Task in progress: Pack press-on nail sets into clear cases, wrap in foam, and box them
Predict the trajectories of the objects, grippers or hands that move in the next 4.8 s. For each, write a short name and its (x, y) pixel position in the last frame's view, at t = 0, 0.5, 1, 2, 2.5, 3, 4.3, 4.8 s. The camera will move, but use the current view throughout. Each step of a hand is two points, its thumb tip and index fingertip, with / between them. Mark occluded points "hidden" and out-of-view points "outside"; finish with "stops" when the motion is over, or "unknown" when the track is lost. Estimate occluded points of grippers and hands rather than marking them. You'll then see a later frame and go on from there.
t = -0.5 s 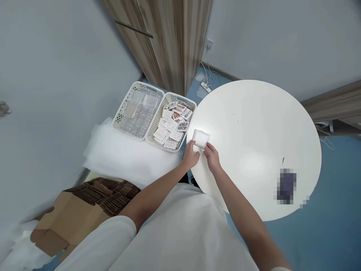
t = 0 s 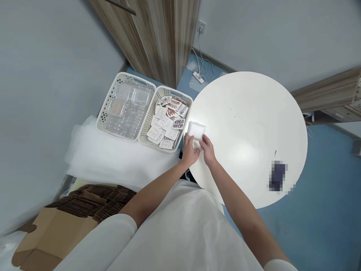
brown cardboard mailer box: (56, 239) (56, 239) (56, 239) (56, 239) (93, 233) (88, 239) (87, 248) (112, 225)
left hand: (197, 150)/(194, 136) (198, 168)/(197, 158) unknown
right hand: (201, 141)/(203, 134) (214, 168)/(213, 158) (224, 189)/(219, 181) (137, 241)/(128, 231) (118, 241)/(119, 231) (100, 263)/(96, 242) (112, 257)/(107, 235) (141, 244)/(138, 220)

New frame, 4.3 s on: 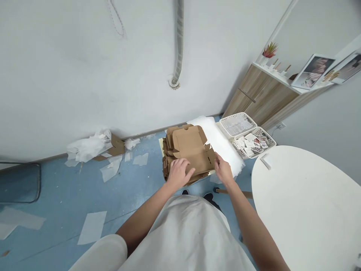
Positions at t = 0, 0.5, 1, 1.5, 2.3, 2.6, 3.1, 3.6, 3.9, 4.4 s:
brown cardboard mailer box: (192, 154) (208, 155) (245, 170) (301, 214) (298, 223) (300, 224) (301, 224) (295, 220) (295, 219) (296, 216)
left hand: (193, 169)/(191, 165) (187, 159)/(181, 148) (220, 165)/(221, 161) (277, 196)/(279, 192) (280, 204)/(280, 195) (275, 219)/(282, 214) (272, 219)/(279, 217) (275, 217)/(282, 218) (279, 218)/(290, 218) (278, 218)/(299, 209)
right hand: (216, 160)/(215, 153) (233, 167)/(234, 158) (269, 196)/(273, 187) (337, 259)/(323, 245) (315, 266)/(322, 265) (317, 264)/(327, 267) (326, 258)/(336, 261) (327, 238)/(329, 239) (324, 232)/(318, 228) (321, 240)/(314, 236)

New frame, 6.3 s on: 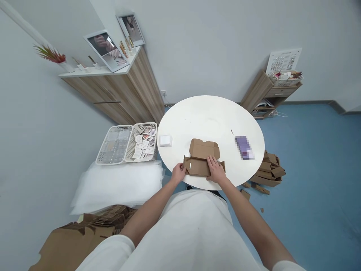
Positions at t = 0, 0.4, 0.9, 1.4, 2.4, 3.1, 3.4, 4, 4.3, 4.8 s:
brown cardboard mailer box: (202, 161) (202, 160) (200, 161) (202, 158) (207, 147) (210, 154) (213, 162) (214, 161) (214, 160) (213, 158)
left hand: (185, 168)/(185, 166) (190, 169)/(187, 165) (192, 170)/(188, 165) (189, 163)/(189, 162) (204, 163)/(194, 146) (205, 169)/(201, 150) (209, 178)/(204, 157) (210, 178)/(204, 158) (210, 177)/(201, 159) (203, 168)/(200, 167)

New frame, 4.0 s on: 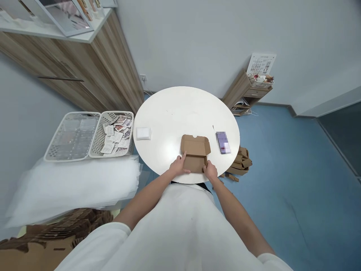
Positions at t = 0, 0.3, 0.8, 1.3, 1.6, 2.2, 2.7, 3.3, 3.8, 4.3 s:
foam-wrapped nail case: (143, 133) (143, 133) (143, 133) (143, 133) (143, 133) (143, 133) (143, 134) (153, 140) (189, 144) (193, 148)
brown cardboard mailer box: (195, 156) (195, 154) (195, 152) (194, 143) (194, 141) stops
left hand: (190, 172)/(186, 152) (190, 171)/(183, 153) (184, 163)/(181, 162) (186, 153)/(182, 151) (186, 151)/(181, 149) (161, 152)/(156, 149) (146, 138)/(137, 132) (147, 142)/(147, 140) (186, 147)/(183, 142) (190, 158)/(190, 151)
right hand: (206, 166)/(206, 166) (202, 166)/(205, 164) (208, 164)/(206, 163) (205, 155)/(204, 150) (203, 157)/(204, 149) (195, 154)/(198, 146) (149, 137)/(153, 134) (156, 144)/(158, 140) (193, 151)/(192, 145) (194, 156)/(194, 150)

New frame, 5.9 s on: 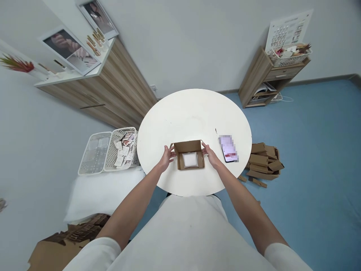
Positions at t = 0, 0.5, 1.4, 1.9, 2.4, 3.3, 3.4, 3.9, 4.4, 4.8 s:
brown cardboard mailer box: (189, 154) (190, 159) (191, 162) (190, 162) (192, 165) (191, 165) (191, 166) (191, 172) (191, 175) (203, 181)
left hand: (165, 147)/(176, 147) (171, 152)/(179, 153) (179, 169)/(177, 161) (182, 178)/(178, 162) (180, 164)/(177, 155) (178, 166)/(178, 162) (178, 167)/(178, 162) (183, 182)/(178, 169) (183, 180)/(179, 168) (195, 186)/(190, 174)
right hand: (208, 145)/(202, 144) (212, 150)/(202, 150) (202, 171)/(202, 162) (201, 177)/(203, 162) (203, 159)/(202, 156) (203, 168)/(202, 161) (203, 167)/(202, 161) (199, 184)/(203, 171) (197, 186)/(203, 176) (211, 185)/(219, 179)

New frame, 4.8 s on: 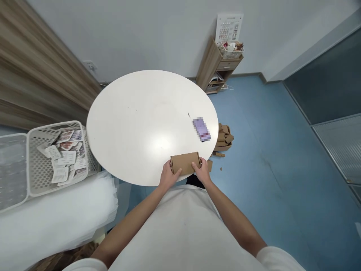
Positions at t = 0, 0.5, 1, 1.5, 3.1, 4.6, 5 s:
brown cardboard mailer box: (186, 163) (232, 154) (246, 130) hidden hidden hidden hidden
left hand: (180, 169)/(172, 160) (229, 151)/(222, 148) unknown
right hand: (195, 163)/(199, 158) (241, 154)/(239, 153) (259, 137)/(260, 137) (207, 140)/(204, 135) (164, 169)/(160, 166) (83, 199)/(76, 189) (66, 182)/(63, 175)

